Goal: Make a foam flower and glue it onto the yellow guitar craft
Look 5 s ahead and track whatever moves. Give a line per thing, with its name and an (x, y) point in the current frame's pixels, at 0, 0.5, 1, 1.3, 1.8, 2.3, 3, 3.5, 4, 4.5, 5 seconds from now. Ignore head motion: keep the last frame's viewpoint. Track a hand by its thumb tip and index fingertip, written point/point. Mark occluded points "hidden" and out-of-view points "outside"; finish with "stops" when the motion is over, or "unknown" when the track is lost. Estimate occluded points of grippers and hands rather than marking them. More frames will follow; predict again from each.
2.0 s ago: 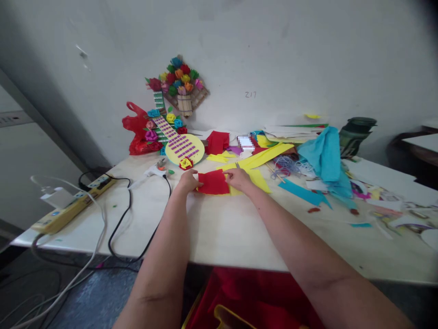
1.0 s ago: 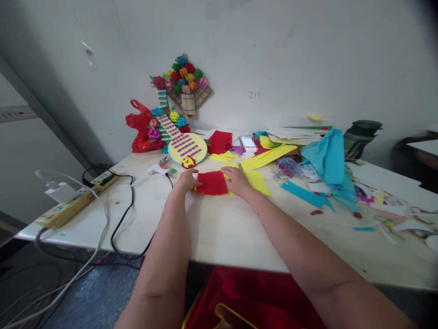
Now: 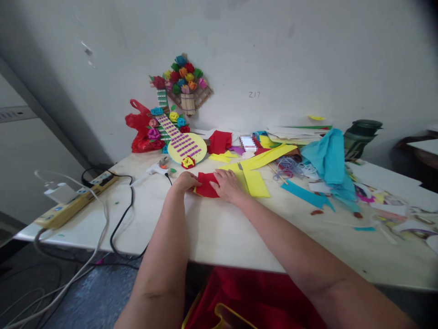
long narrow yellow paper strip: (270, 156) (270, 156) (270, 156) (270, 156) (270, 156) (270, 156) (270, 156) (270, 156) (270, 156) (271, 153) (282, 150)
left hand: (201, 185)/(200, 183) (202, 181)/(198, 183) (200, 180)/(198, 182) (200, 180)/(197, 182) (201, 181)/(197, 182) (198, 179)/(196, 182) (199, 180)/(196, 182) (199, 179)/(195, 182) (199, 178)/(195, 181) stops
right hand: (211, 183)/(213, 174) (207, 190)/(209, 179) (206, 189)/(210, 179) (206, 189)/(211, 180) (212, 187)/(214, 178) (214, 186)/(215, 175) (224, 177)/(224, 170) (236, 172)/(233, 166) (255, 169)/(252, 166) (258, 162)/(257, 161) (267, 158)/(268, 156)

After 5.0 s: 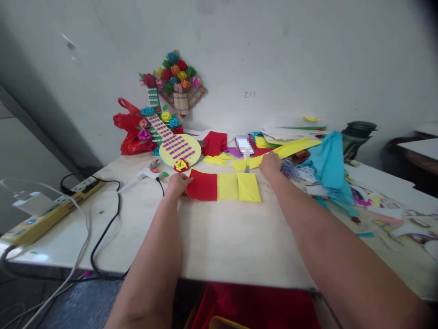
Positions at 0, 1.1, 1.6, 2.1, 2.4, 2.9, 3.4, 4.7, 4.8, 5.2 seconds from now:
left hand: (192, 179)/(189, 183) (193, 180)/(189, 183) (205, 177)/(191, 177) (212, 180)/(200, 178) (212, 179)/(206, 178) (218, 181)/(206, 181) (211, 182)/(206, 182) stops

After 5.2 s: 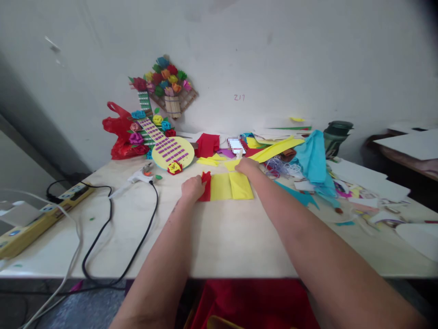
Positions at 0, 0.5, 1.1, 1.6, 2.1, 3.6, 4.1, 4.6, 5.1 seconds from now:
red crepe paper piece: (205, 186) (206, 187) (206, 186) (205, 185) (203, 182) (201, 174) stops
wide folded yellow crepe paper: (231, 186) (229, 182) (230, 189) (230, 190) (228, 187) (224, 171) (224, 172) (233, 169) (230, 170)
black-handled scissors: (245, 167) (250, 165) (256, 162) (251, 169) (245, 176) (242, 166) (241, 167) (264, 156) (244, 167)
left hand: (206, 182)/(200, 182) (206, 182)/(200, 182) (206, 181)/(200, 182) (205, 181)/(200, 182) (203, 178)/(198, 180) (200, 169)/(196, 172) stops
right hand: (237, 167)/(242, 164) (239, 160)/(245, 158) (247, 145)/(248, 144) (233, 186)/(236, 188) (242, 178)/(242, 181) (243, 172)/(244, 169) (244, 172)/(244, 167) (265, 160)/(266, 158) (239, 146)/(235, 150)

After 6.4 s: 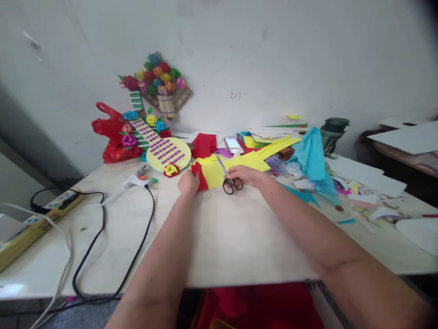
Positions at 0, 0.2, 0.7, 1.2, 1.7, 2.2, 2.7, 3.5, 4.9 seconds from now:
red crepe paper piece: (201, 176) (201, 177) (199, 176) (198, 175) (195, 171) (195, 168) (196, 166) stops
black-handled scissors: (228, 176) (227, 177) (224, 184) (213, 182) (217, 188) (211, 196) (211, 187) (211, 184) (211, 182)
left hand: (198, 172)/(194, 175) (198, 172)/(194, 175) (197, 171)/(194, 174) (196, 170)/(193, 173) (195, 167)/(192, 170) (196, 165)/(193, 167) (196, 164)/(194, 165) (197, 160)/(195, 161) (197, 160)/(196, 162)
right hand: (226, 179)/(228, 177) (222, 178)/(227, 177) (220, 175)/(217, 183) (222, 183)/(217, 187) (212, 183)/(210, 191) (208, 189)/(205, 203) (208, 181)/(206, 193) (208, 179)/(206, 189) (207, 177)/(206, 189)

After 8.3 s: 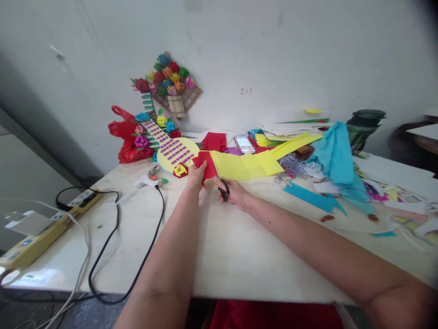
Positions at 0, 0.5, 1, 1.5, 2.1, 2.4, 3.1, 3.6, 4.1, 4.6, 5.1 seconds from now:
right hand: (213, 177)/(218, 187) (215, 173)/(218, 184) (215, 176)/(219, 185) (210, 184)/(221, 183) (215, 176)/(221, 184) (217, 176)/(219, 183) (218, 169)/(220, 180) (218, 170)/(221, 181) (217, 170)/(221, 181) (217, 173)/(220, 181) (220, 166)/(221, 178)

